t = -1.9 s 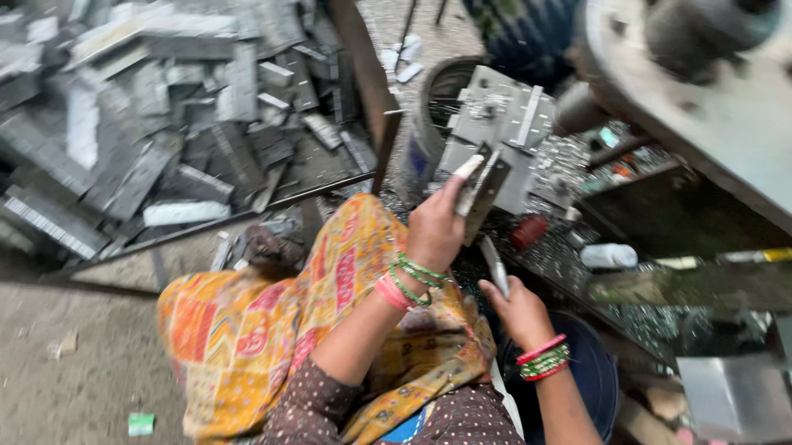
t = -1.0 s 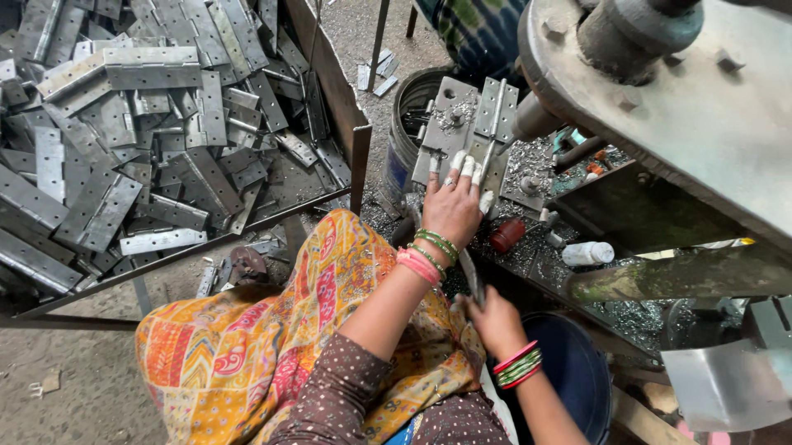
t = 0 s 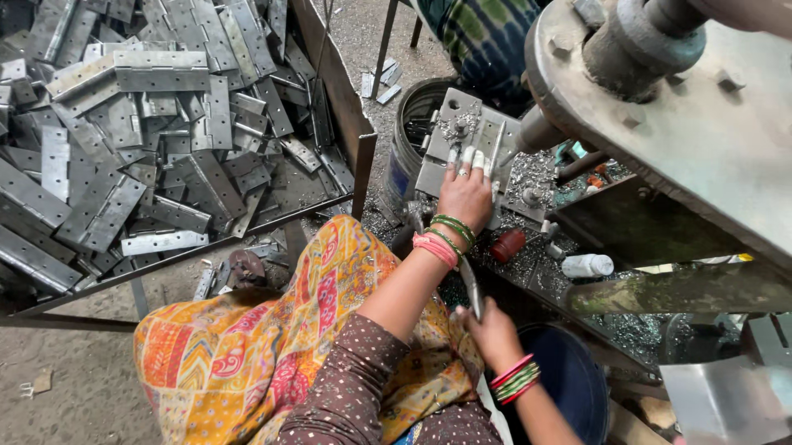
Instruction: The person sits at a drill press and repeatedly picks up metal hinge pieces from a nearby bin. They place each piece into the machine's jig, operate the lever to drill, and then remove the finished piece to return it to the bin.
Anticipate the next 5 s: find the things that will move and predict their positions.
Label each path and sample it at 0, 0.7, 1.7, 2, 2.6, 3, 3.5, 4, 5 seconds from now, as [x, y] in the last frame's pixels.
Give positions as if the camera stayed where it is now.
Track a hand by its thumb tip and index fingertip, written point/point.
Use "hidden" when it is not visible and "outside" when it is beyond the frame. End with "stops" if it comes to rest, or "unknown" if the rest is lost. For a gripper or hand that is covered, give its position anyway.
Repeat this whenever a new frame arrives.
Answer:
metal lever handle: [473, 289] [473, 290] [495, 280] [484, 283] [481, 283] [460, 296] [457, 301] [461, 299] [507, 296]
steel hinge: [495, 146] [498, 132] [487, 213] [493, 197] [488, 194] [485, 183] [485, 172] [494, 151] [483, 154]
left hand: [485, 188]/[480, 175] [488, 169]/[488, 167] [484, 241]/[487, 222] [517, 200]/[514, 194] [481, 219]/[475, 199] [479, 210]/[474, 192] [479, 199]/[474, 188] [487, 191]/[482, 175] [202, 192]/[184, 186]
right hand: [462, 313]/[479, 316] [459, 314]/[470, 317] [483, 301]/[501, 314] [473, 301]/[488, 313] [473, 303]/[483, 301] [449, 313]/[468, 307] [449, 316]/[466, 314] [450, 315]/[465, 316] [484, 313]/[499, 324]

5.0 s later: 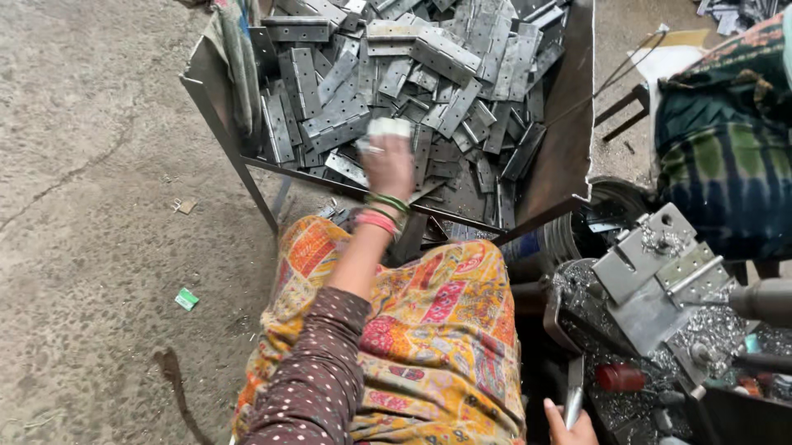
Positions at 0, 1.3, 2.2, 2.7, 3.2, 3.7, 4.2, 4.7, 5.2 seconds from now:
metal lever handle: [574, 396] [567, 376] [530, 359] [545, 360] [533, 355] [529, 362] [541, 367] [575, 368] [558, 369]
steel hinge: [693, 274] [693, 274] [741, 244] hidden hidden hidden hidden hidden hidden
steel hinge: hidden [639, 301] [662, 281] [668, 261] [670, 267] [679, 259] [697, 258] [649, 309] [651, 292]
left hand: [403, 136]/[395, 123] [614, 334]/[612, 313] [631, 297]/[633, 278] [627, 287]/[626, 275] [620, 290]/[619, 280] [633, 288]/[633, 276] [655, 280]/[651, 280] [629, 327]/[643, 312] [640, 301]/[647, 285]
right hand: [541, 393]/[548, 413] [544, 379]/[556, 389] [509, 364]/[522, 374] [521, 366]/[530, 373] [511, 363]/[519, 372] [505, 366]/[516, 377] [515, 375]/[526, 384] [548, 375]/[556, 401] [534, 373]/[542, 383]

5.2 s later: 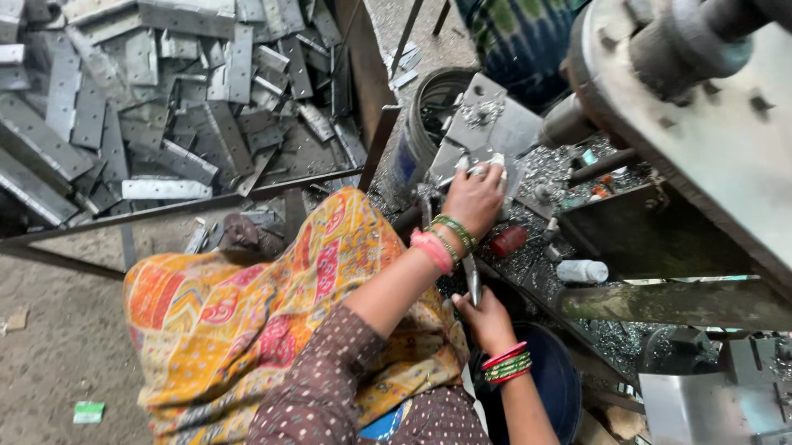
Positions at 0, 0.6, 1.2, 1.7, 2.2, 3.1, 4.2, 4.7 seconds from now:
metal lever handle: [473, 281] [458, 288] [450, 294] [452, 293] [451, 290] [492, 280] [477, 287] [470, 281]
steel hinge: [501, 180] [502, 177] [501, 184] [506, 166] [512, 146] [519, 134] [519, 134] [519, 124]
steel hinge: hidden hidden hidden hidden hidden hidden [507, 207] [498, 179]
left hand: [499, 192]/[499, 175] [490, 197]/[487, 185] [487, 206]/[484, 190] [487, 199]/[485, 182] [494, 187]/[491, 170] [322, 165]/[303, 143] [508, 228]/[490, 199] [488, 193]/[482, 173]
right hand: [455, 295]/[467, 299] [446, 301]/[455, 303] [436, 308]/[452, 306] [438, 307]/[452, 306] [437, 304]/[451, 305] [475, 305]/[486, 311] [459, 298]/[477, 297] [453, 303]/[471, 306]

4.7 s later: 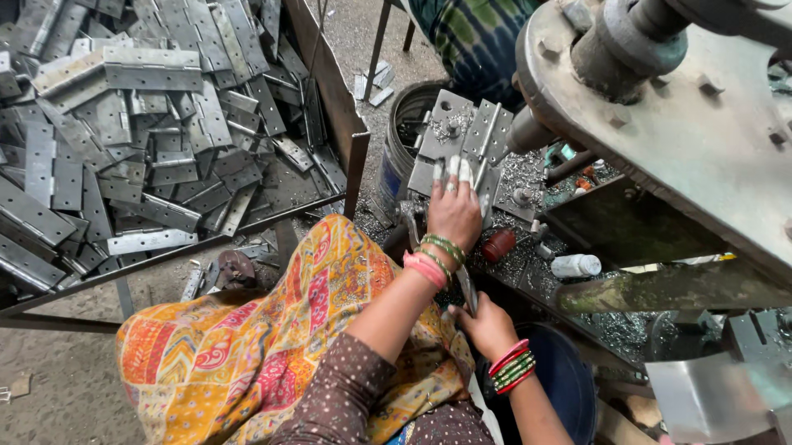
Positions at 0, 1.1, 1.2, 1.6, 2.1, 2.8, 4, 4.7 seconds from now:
metal lever handle: [468, 288] [467, 288] [453, 297] [461, 290] [458, 289] [454, 295] [464, 288] [465, 292]
steel hinge: [479, 185] [487, 148] [488, 145] [489, 137] [488, 138] [486, 135] [484, 227] [473, 205]
left hand: [471, 201]/[462, 182] [478, 187]/[473, 179] [479, 184]/[473, 170] [477, 169]/[475, 163] [476, 168]/[473, 159] [472, 170]/[468, 170] [470, 239]/[476, 224] [486, 227]/[460, 193]
right hand: [454, 313]/[472, 313] [456, 311]/[476, 307] [443, 313]/[462, 307] [451, 312]/[469, 316] [448, 311]/[461, 313] [438, 320]/[447, 321] [451, 306]/[464, 308] [451, 307]/[464, 309]

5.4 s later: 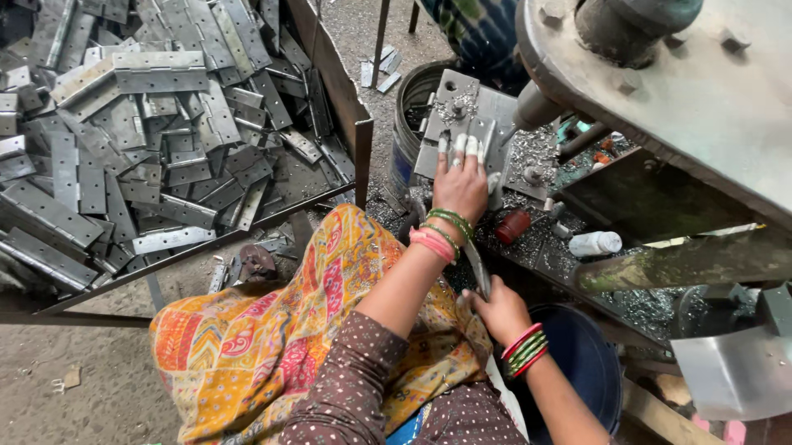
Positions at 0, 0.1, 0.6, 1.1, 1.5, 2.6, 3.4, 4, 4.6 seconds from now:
metal lever handle: [478, 269] [467, 278] [468, 281] [468, 282] [486, 264] [478, 280] [500, 269] [483, 268] [482, 274]
steel hinge: [486, 150] [485, 142] [491, 133] [492, 121] [501, 110] [512, 114] [496, 119] stops
steel hinge: hidden hidden hidden hidden hidden hidden hidden [429, 178] [486, 167]
left hand: [477, 176]/[473, 162] [480, 168]/[474, 154] [482, 170]/[477, 159] [479, 156]/[474, 146] [489, 157]/[485, 156] [491, 162]/[491, 164] [256, 224]/[256, 214] [435, 225]/[434, 211] [487, 199]/[472, 180]
right hand: [469, 297]/[488, 298] [459, 297]/[476, 297] [457, 299]/[473, 300] [459, 302]/[474, 305] [473, 293]/[489, 292] [463, 299]/[476, 297] [487, 289]/[501, 294] [473, 293]/[497, 292] [473, 299]/[494, 295]

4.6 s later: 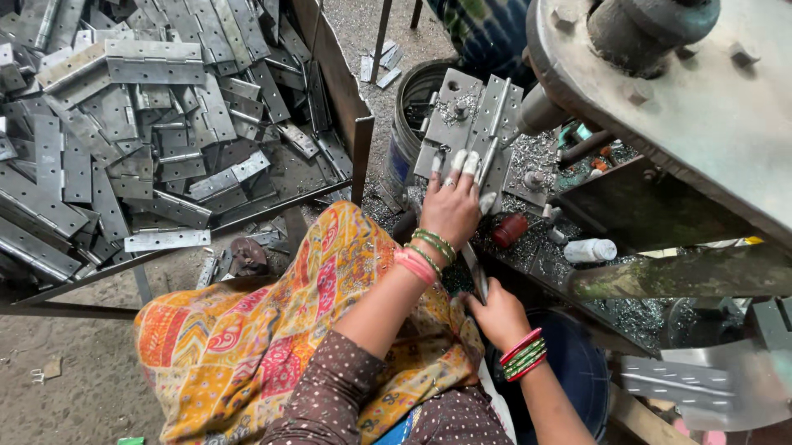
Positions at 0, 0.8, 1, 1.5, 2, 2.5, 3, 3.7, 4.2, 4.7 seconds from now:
metal lever handle: [476, 273] [466, 278] [480, 271] [487, 262] [474, 271] [468, 276] [473, 275] [453, 282] [474, 276] [471, 273]
steel hinge: [486, 166] [491, 140] [490, 148] [502, 122] [487, 138] [489, 141] [494, 123] [494, 118] [478, 187] [464, 161]
left hand: [486, 198]/[471, 178] [481, 192]/[478, 182] [483, 187]/[480, 180] [497, 160]/[494, 158] [478, 179]/[474, 169] [473, 182]/[471, 172] [476, 164]/[475, 162] [476, 160]/[474, 160] [469, 224]/[470, 206] [495, 183]/[494, 174]
right hand: [466, 298]/[487, 294] [450, 298]/[469, 295] [471, 296]/[490, 298] [476, 288]/[494, 294] [460, 297]/[480, 297] [454, 302]/[476, 302] [459, 305]/[479, 308] [444, 298]/[457, 293] [458, 290]/[472, 291] [457, 294]/[471, 299]

